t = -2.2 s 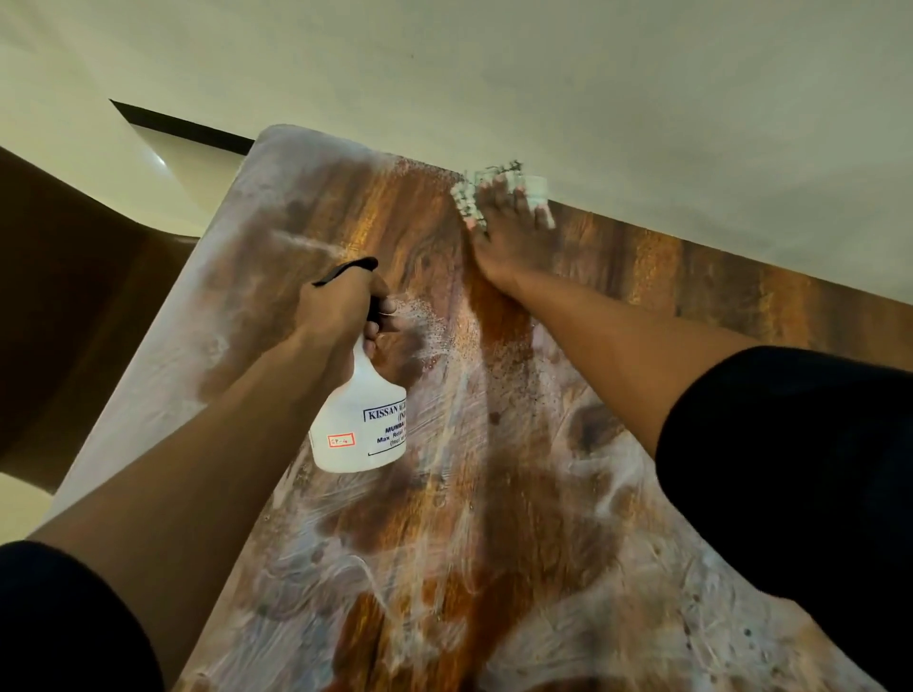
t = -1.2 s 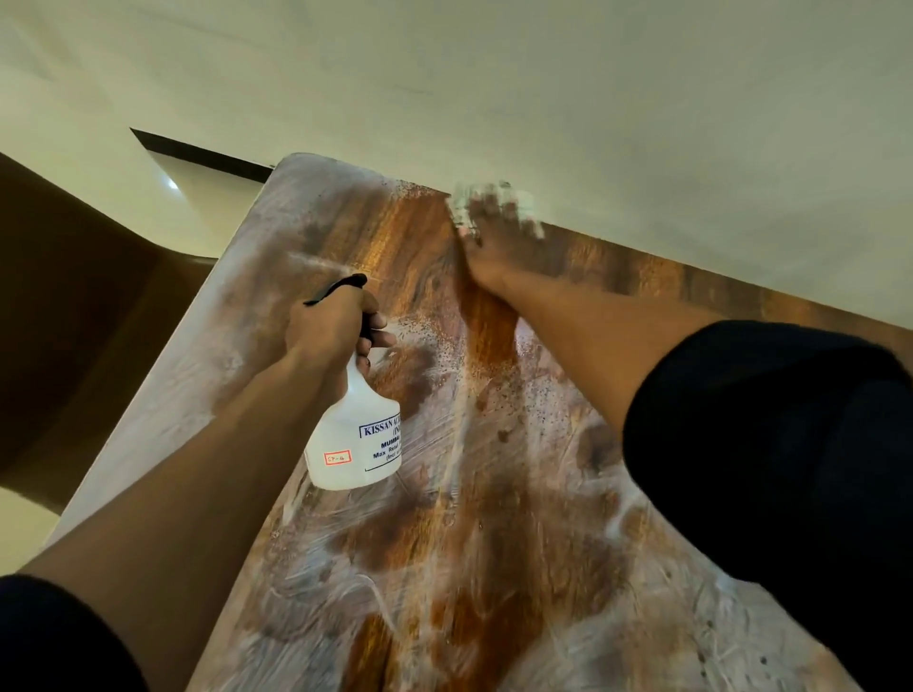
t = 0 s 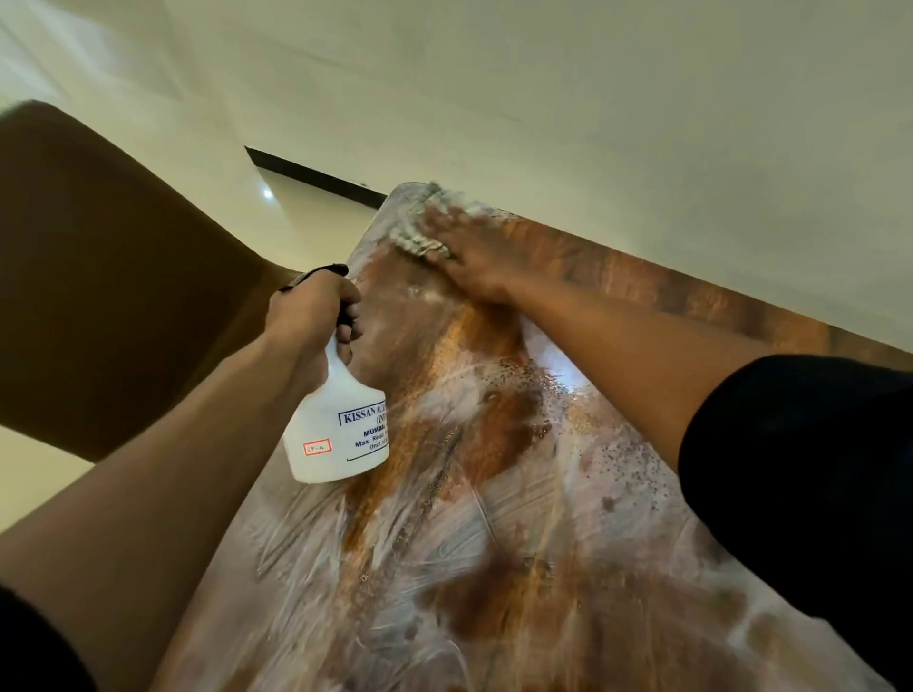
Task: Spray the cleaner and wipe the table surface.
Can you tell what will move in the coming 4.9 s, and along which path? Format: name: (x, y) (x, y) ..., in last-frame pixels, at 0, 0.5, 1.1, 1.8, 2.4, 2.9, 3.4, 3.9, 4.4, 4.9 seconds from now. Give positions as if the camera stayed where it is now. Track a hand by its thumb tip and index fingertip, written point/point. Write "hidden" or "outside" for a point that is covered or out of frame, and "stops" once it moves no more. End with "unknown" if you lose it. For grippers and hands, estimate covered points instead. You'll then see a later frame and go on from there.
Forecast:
white spray bottle with black trigger: (335, 412) (320, 395) (305, 410) (294, 446) (275, 529) (288, 571) (332, 644) outside outside outside
checkered cleaning cloth: (432, 223) (406, 196) (414, 182) (447, 197) (374, 281) (431, 301) (544, 319) (359, 441) (517, 367) (255, 500)
left hand: (352, 301)/(343, 268) (346, 291)/(342, 273) (326, 305)/(330, 289) (317, 330)/(315, 320) (298, 398)/(297, 368) (310, 430)/(308, 416) (336, 505)/(319, 441) (300, 606)/(283, 542) (279, 630)/(283, 587) (213, 641)/(208, 645)
right hand: (429, 255)/(417, 217) (382, 232)/(379, 195) (389, 197)/(402, 164) (424, 222)/(435, 187) (373, 316)/(355, 284) (406, 347)/(409, 299) (526, 355)/(522, 313) (339, 506)/(332, 443) (496, 409)/(496, 358) (265, 582)/(227, 530)

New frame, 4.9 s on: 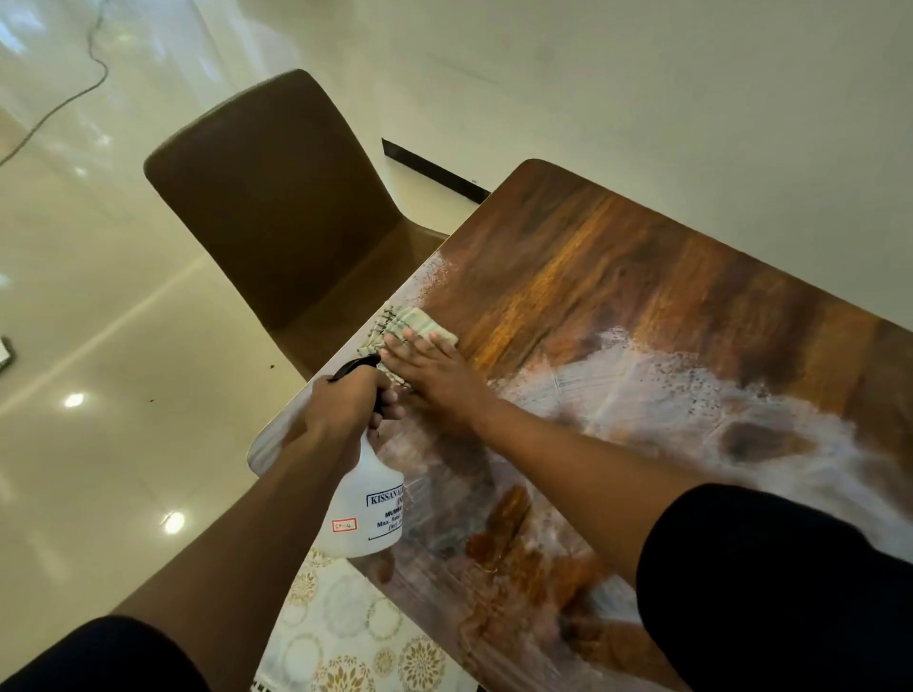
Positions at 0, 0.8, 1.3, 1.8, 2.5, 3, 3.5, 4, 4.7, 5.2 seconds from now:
white spray bottle with black trigger: (365, 492) (352, 460) (358, 454) (347, 487) (315, 562) (337, 607) (378, 658) (399, 673) outside outside
checkered cleaning cloth: (407, 334) (378, 312) (471, 226) (387, 313) (369, 357) (464, 313) (458, 378) (462, 387) (489, 371) (327, 487)
left hand: (384, 389)/(389, 380) (366, 365)/(369, 357) (374, 360)/(379, 368) (362, 386)/(363, 378) (325, 439)/(322, 427) (345, 475)/(349, 473) (390, 513)/(398, 523) (394, 527)/(409, 538) (352, 600)/(368, 605) (292, 571)/(309, 583)
right hand: (403, 387)/(384, 350) (373, 355)/(357, 319) (456, 249)/(454, 220) (399, 343)/(371, 313) (377, 394)/(351, 368) (444, 342)/(446, 308) (477, 419)/(445, 380) (446, 432)/(445, 381) (491, 411)/(475, 366) (350, 541)/(309, 507)

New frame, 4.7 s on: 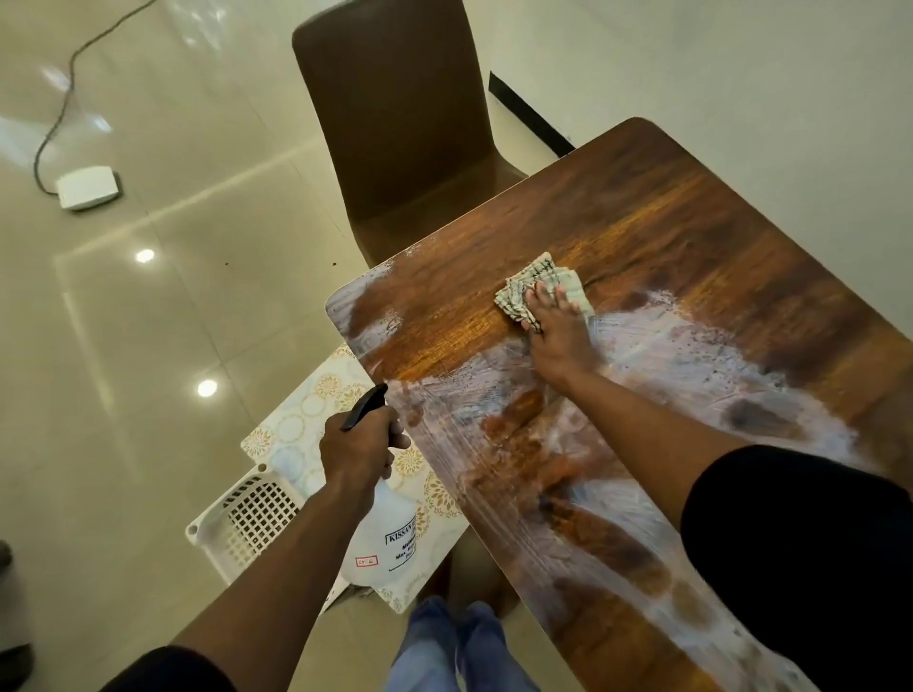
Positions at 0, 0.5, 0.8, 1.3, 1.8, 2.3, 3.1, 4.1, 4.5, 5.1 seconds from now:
white spray bottle with black trigger: (382, 525) (343, 484) (337, 471) (326, 453) (332, 438) (319, 450) (308, 482) (297, 487) (313, 522) (330, 565)
checkered cleaning cloth: (542, 291) (385, 342) (456, 263) (367, 288) (464, 213) (362, 275) (335, 315) (333, 308) (416, 387) (443, 364)
left hand: (390, 420)/(401, 427) (350, 387)/(361, 398) (350, 373)/(354, 371) (332, 360)/(341, 369) (340, 350)/(348, 361) (329, 355)/(336, 362) (317, 382)/(328, 394) (310, 386)/(318, 398) (347, 417)/(358, 427) (373, 462)/(379, 474)
right hand: (533, 326)/(531, 284) (392, 389)/(367, 354) (450, 301)/(444, 261) (367, 328)/(354, 300) (455, 239)/(453, 205) (373, 302)/(346, 272) (344, 353)/(316, 322) (334, 348)/(328, 298) (423, 434)/(417, 389) (425, 393)/(435, 351)

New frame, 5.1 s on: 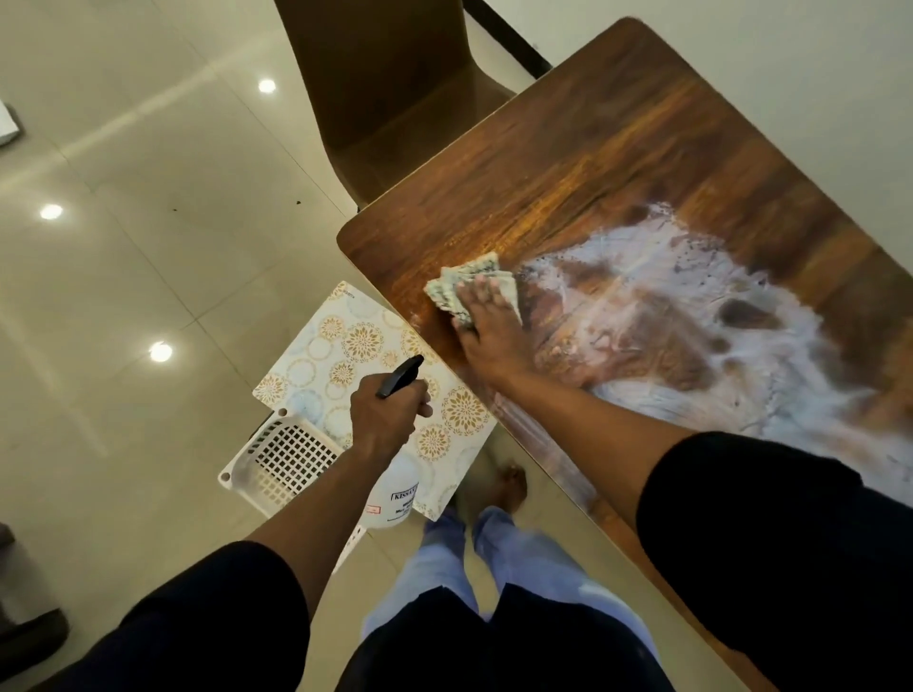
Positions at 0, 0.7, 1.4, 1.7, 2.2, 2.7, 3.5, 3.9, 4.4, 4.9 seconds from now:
white spray bottle with black trigger: (394, 481) (432, 525) (456, 550) (492, 581) (505, 611) (519, 610) (461, 590) (549, 632) (640, 663) (698, 678)
checkered cleaning cloth: (472, 290) (628, 414) (514, 403) (623, 445) (553, 439) (701, 529) (584, 496) (759, 655) (829, 669) (907, 662)
left hand: (417, 388)/(425, 397) (473, 435)/(480, 451) (476, 453)/(485, 472) (518, 486)/(522, 508) (527, 511)/(525, 526) (559, 514)/(558, 533) (521, 507)/(520, 529) (638, 592)/(612, 576) (721, 614)/(711, 621) (772, 615)/(765, 627)
right hand: (458, 319)/(462, 278) (609, 463)/(621, 408) (513, 450)/(498, 403) (617, 499)/(617, 445) (541, 489)/(535, 437) (677, 577)/(699, 525) (572, 547)/(572, 492) (718, 688)/(742, 643) (779, 681)/(821, 653) (866, 685)/(907, 649)

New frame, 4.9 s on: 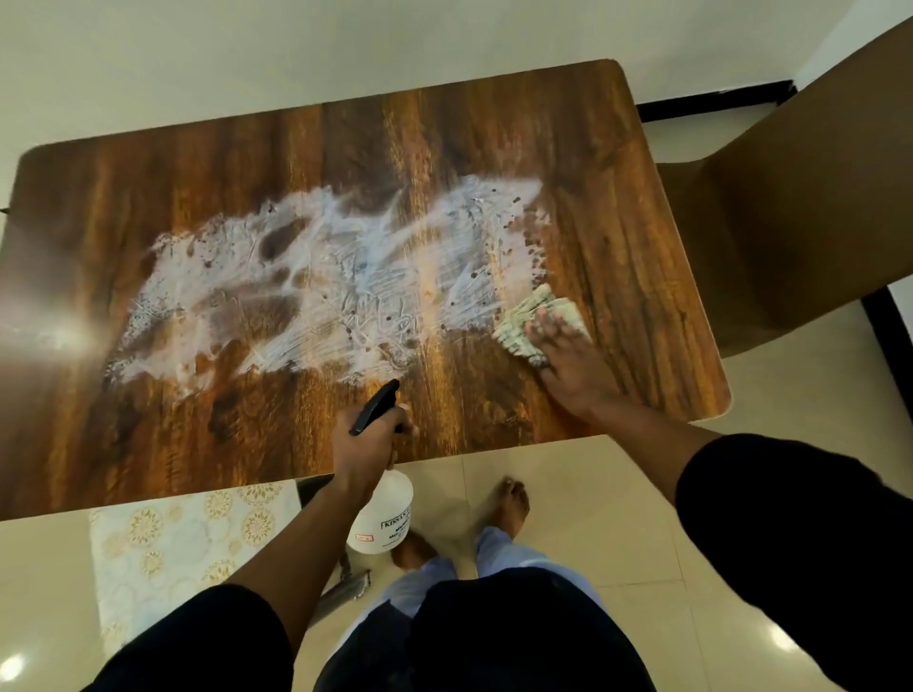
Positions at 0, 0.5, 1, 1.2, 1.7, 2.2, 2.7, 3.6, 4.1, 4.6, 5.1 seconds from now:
white spray bottle with black trigger: (382, 505) (392, 481) (339, 444) (329, 427) (345, 398) (392, 387) (416, 381) (434, 342) (427, 341) (420, 340) (406, 327)
checkered cleaning cloth: (541, 322) (464, 349) (574, 298) (540, 310) (480, 320) (573, 258) (493, 246) (507, 218) (498, 179) (508, 158) (421, 182)
left hand: (398, 410)/(405, 421) (416, 391)/(424, 406) (385, 368)/(394, 366) (374, 353)/(382, 356) (394, 327)/(392, 335) (415, 308)/(422, 316) (424, 305)/(433, 314) (439, 267)/(447, 276) (429, 266)/(440, 274) (416, 267)/(426, 276) (399, 254)/(409, 261)
right hand: (541, 361)/(533, 316) (454, 390)/(447, 344) (558, 330)/(567, 292) (515, 338)/(534, 302) (483, 352)/(473, 323) (548, 284)/(565, 249) (500, 287)/(484, 244) (512, 254)/(498, 217) (484, 214)/(486, 175) (507, 191)/(499, 155) (411, 216)/(406, 180)

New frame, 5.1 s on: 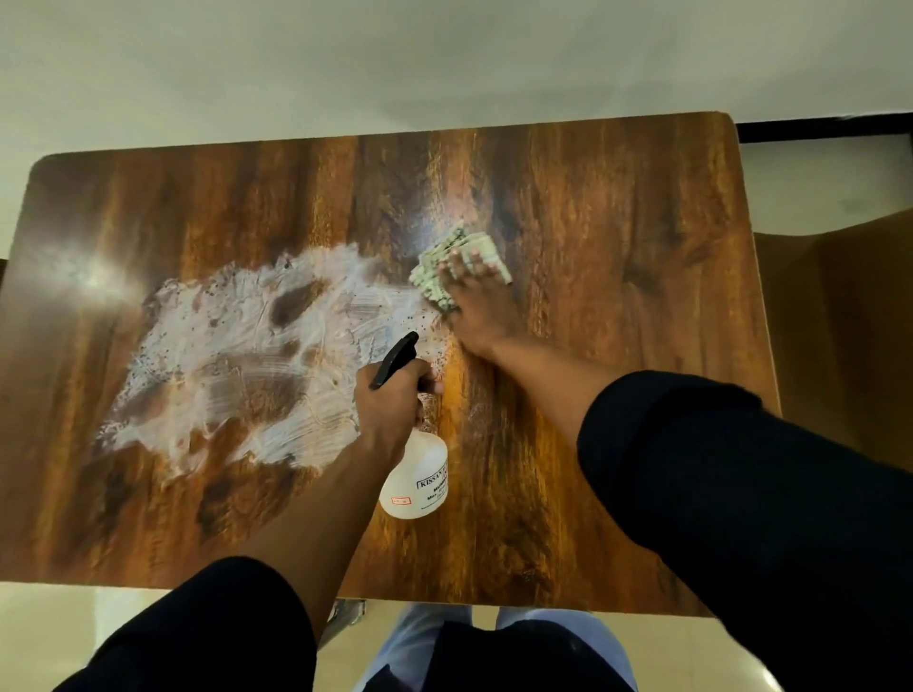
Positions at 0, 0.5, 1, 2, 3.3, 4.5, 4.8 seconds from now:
white spray bottle with black trigger: (417, 467) (412, 473) (406, 496) (332, 575) (241, 609) (242, 636) (237, 631)
checkered cleaning cloth: (459, 264) (567, 215) (435, 261) (411, 350) (529, 433) (486, 467) (317, 504)
left hand: (420, 369)/(431, 379) (414, 378)/(423, 386) (401, 396)/(413, 400) (347, 469)/(357, 479) (295, 512)/(305, 517) (283, 530)/(285, 541) (268, 521)/(265, 529)
right hand: (442, 305)/(442, 259) (556, 247)/(563, 203) (423, 304)/(421, 260) (393, 391)/(397, 343) (515, 473)/(529, 424) (462, 501)/(485, 453) (320, 555)/(299, 507)

